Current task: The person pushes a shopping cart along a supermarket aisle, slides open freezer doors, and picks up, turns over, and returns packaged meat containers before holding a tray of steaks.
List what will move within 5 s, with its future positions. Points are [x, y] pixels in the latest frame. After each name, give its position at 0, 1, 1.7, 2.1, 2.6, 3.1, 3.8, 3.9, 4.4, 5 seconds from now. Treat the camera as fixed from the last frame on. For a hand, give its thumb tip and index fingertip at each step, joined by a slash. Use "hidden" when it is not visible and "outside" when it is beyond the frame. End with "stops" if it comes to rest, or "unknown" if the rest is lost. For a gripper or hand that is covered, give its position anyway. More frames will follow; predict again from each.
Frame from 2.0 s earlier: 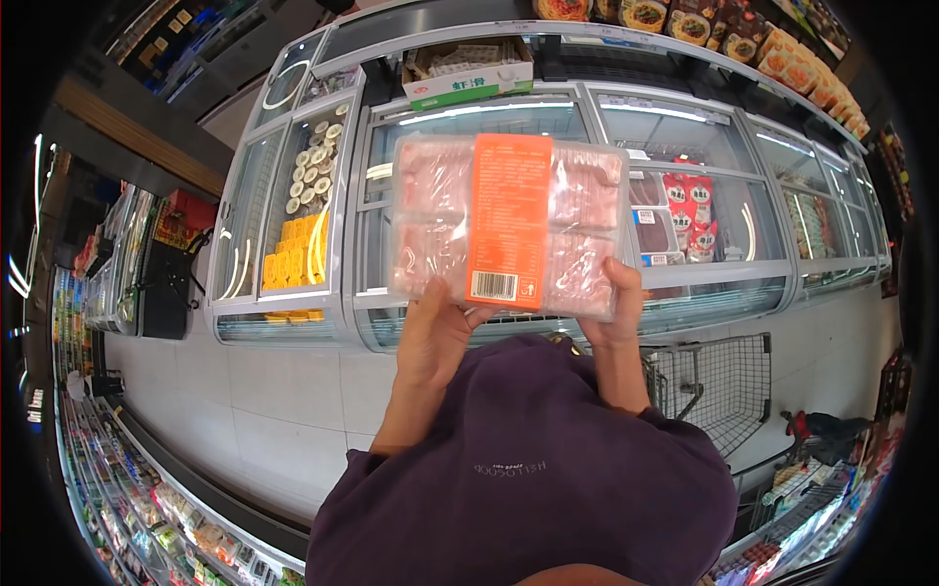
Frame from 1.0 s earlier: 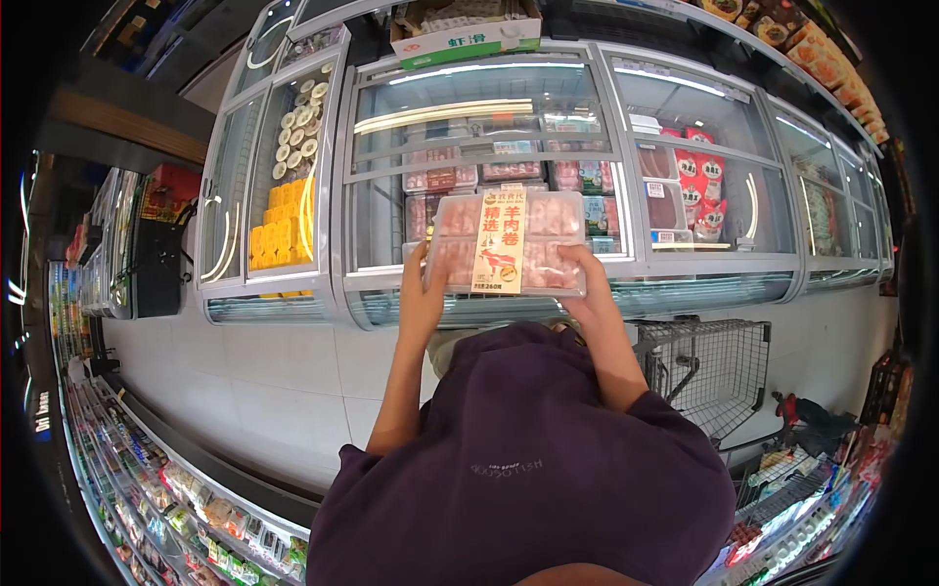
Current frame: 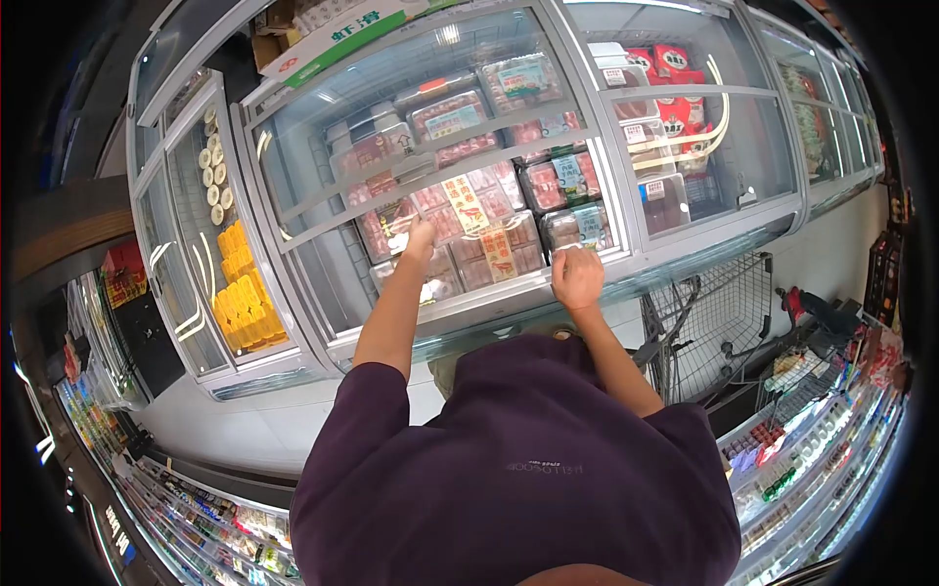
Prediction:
clear meat roll box with orange and cream label: [464, 204] [482, 185] [475, 188] [474, 190] [474, 190] [474, 190] [474, 190] [474, 190] hidden hidden
black lamb roll tray with dark green lettering: [565, 177] [565, 177] [565, 177] [565, 177] [565, 177] [561, 168] [574, 200] [586, 223] [556, 444] outside
left hand: [436, 216]/[430, 206] [462, 214]/[441, 209] [441, 191]/[440, 188] [426, 184]/[426, 181] [529, 193]/[522, 188] [546, 194]/[525, 196] [535, 201]/[534, 203] [528, 218]/[527, 213] [478, 338]/[447, 308] [437, 545]/[376, 502]
right hand: [562, 253]/[565, 261] [563, 251]/[563, 254] [560, 249]/[559, 253] [561, 250]/[559, 252] [562, 248]/[561, 251] [565, 253]/[562, 255] [571, 259]/[574, 269] [571, 261]/[573, 270] [572, 261]/[568, 260] [661, 464]/[658, 391]

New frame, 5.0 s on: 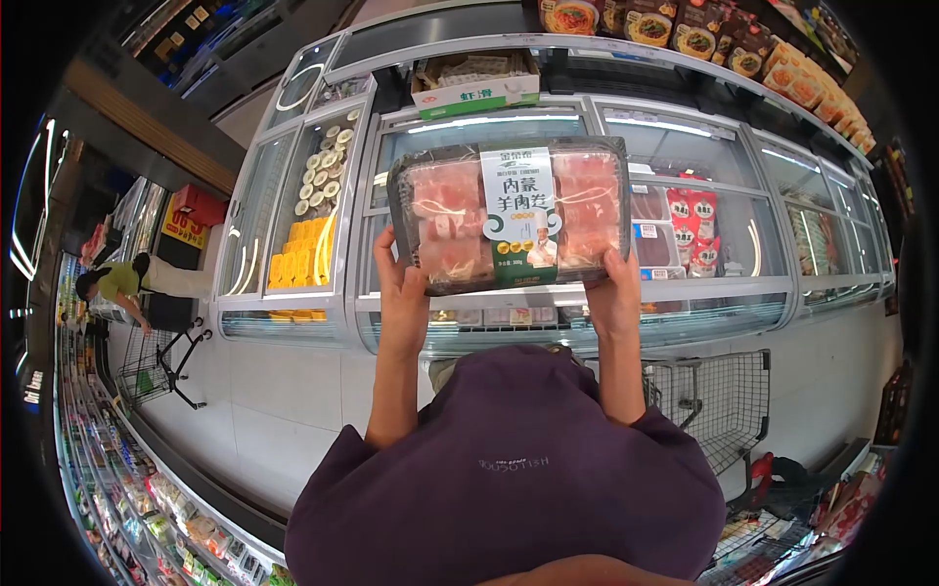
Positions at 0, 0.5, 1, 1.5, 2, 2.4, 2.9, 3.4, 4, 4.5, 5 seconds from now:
black lamb roll tray with dark green lettering: [512, 214] [548, 226] [532, 219] [496, 215] [476, 214] [475, 220] [488, 249] [546, 239] [541, 266] [527, 263] [521, 259]
left hand: [421, 263]/[400, 221] [481, 274]/[469, 236] [471, 267]/[448, 233] [449, 292]/[386, 227] [450, 279]/[471, 245] [461, 270]/[478, 237] [501, 298]/[518, 262] [464, 308]/[385, 251] [434, 341]/[423, 275] stops
right hand: [612, 252]/[603, 214] [637, 251]/[647, 220] [624, 247]/[629, 212] [619, 257]/[596, 221] [589, 259]/[582, 223] [578, 258]/[581, 221] [625, 315]/[547, 245] [671, 296]/[625, 248] [665, 299]/[629, 262] [669, 288]/[632, 255] [671, 284]/[631, 246]

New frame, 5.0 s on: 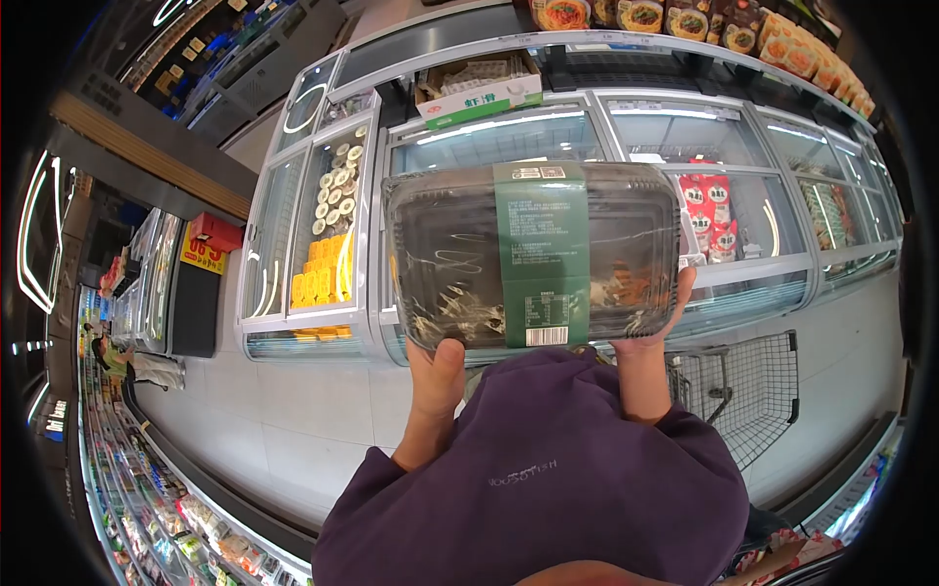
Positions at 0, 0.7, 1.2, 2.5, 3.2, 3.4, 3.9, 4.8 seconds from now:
black lamb roll tray with dark green lettering: [534, 256] [527, 258] [524, 255] [537, 257] [487, 259] [551, 267] [554, 283] [562, 221]
left hand: [450, 347]/[436, 282] [441, 353]/[433, 288] [446, 339]/[436, 281] [457, 334]/[451, 278] [509, 333]/[446, 294] [559, 349]/[566, 313] [466, 281]/[464, 271] [539, 235]/[528, 229]
right hand: [690, 270]/[646, 236] [689, 280]/[644, 246] [680, 278]/[634, 247] [681, 271]/[635, 242] [589, 279]/[560, 226] [608, 266]/[554, 238] [588, 279]/[560, 264] [654, 253]/[672, 243]

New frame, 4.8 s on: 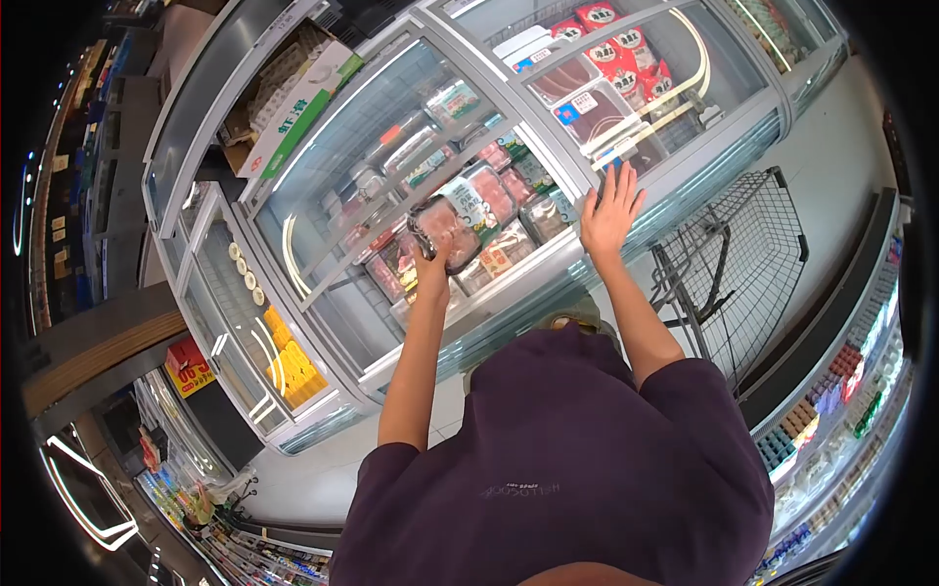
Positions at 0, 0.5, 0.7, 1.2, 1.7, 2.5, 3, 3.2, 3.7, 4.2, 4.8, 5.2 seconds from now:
black lamb roll tray with dark green lettering: [464, 214] [514, 177] [518, 178] [526, 176] stops
black beef roll tray with red lettering: [481, 135] [481, 135] [481, 135] [481, 135] [481, 135] [481, 135] [481, 135] [460, 127] [447, 122] [416, 127] [430, 358] [385, 538]
left hand: [448, 239]/[433, 231] [504, 199]/[489, 185] [511, 200]/[501, 192] [519, 197]/[497, 202] [517, 195]/[514, 170] [503, 192]/[502, 176] [476, 161]/[464, 149] [478, 168]/[466, 156] [470, 158]/[453, 151] [441, 159]/[420, 158] [404, 321]/[399, 320] [361, 391]/[359, 360]

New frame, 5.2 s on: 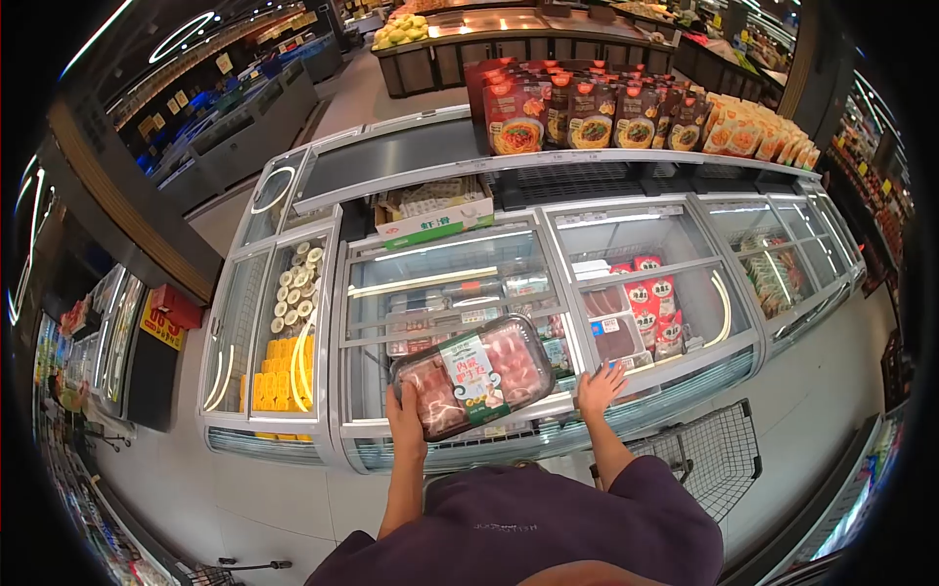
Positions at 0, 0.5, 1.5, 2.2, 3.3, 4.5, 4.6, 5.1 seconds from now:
black beef roll tray with red lettering: [472, 377] [419, 388] [338, 374] [252, 341] [330, 347] [277, 411] stops
left hand: [406, 386]/[403, 379] [344, 383]/[357, 378] [286, 433]/[332, 382] [218, 416]/[255, 351] [286, 503]/[233, 479] [254, 482]/[188, 396] stops
right hand: [591, 375]/[610, 361] [547, 361]/[505, 342] [381, 402]/[409, 363] [238, 481]/[306, 391] [324, 484]/[341, 409] [321, 548]/[318, 477] [323, 551]/[319, 475] [330, 550]/[331, 466]

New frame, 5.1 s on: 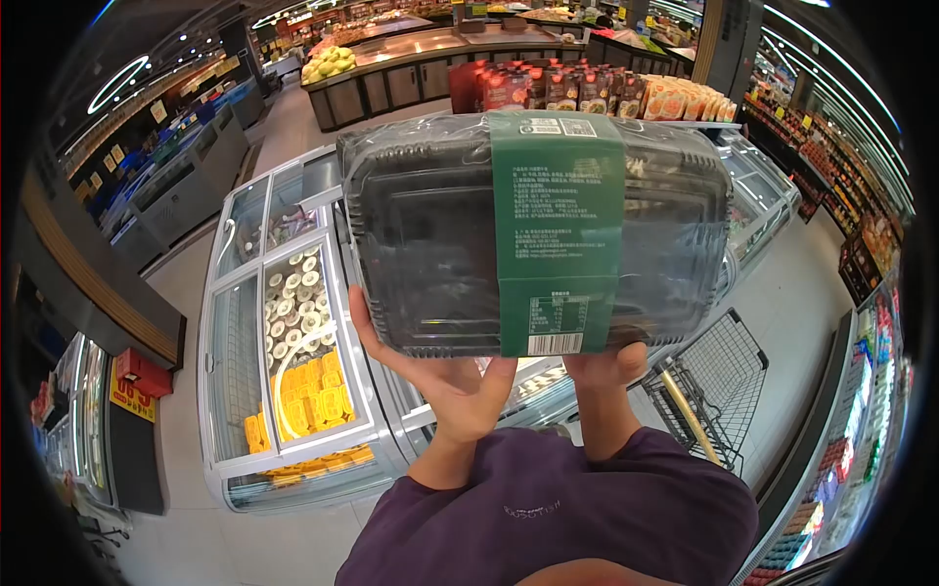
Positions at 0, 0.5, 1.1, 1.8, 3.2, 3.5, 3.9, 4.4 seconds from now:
black beef roll tray with red lettering: [537, 234] [536, 237] [532, 238] [586, 224] [525, 235] [527, 246] [476, 342] [489, 333]
left hand: [511, 347]/[350, 295] [509, 350]/[348, 298] [512, 356]/[352, 294] [502, 319]/[381, 272] [472, 326]/[464, 252] [439, 290]/[444, 254] [443, 355]/[436, 347] [467, 337]/[466, 334]
right hand: [631, 375]/[601, 274] [638, 367]/[600, 281] [627, 384]/[600, 282] [623, 348]/[629, 259] [640, 266]/[625, 228] [618, 253]/[613, 232] [578, 320]/[589, 311] [612, 309]/[632, 303]

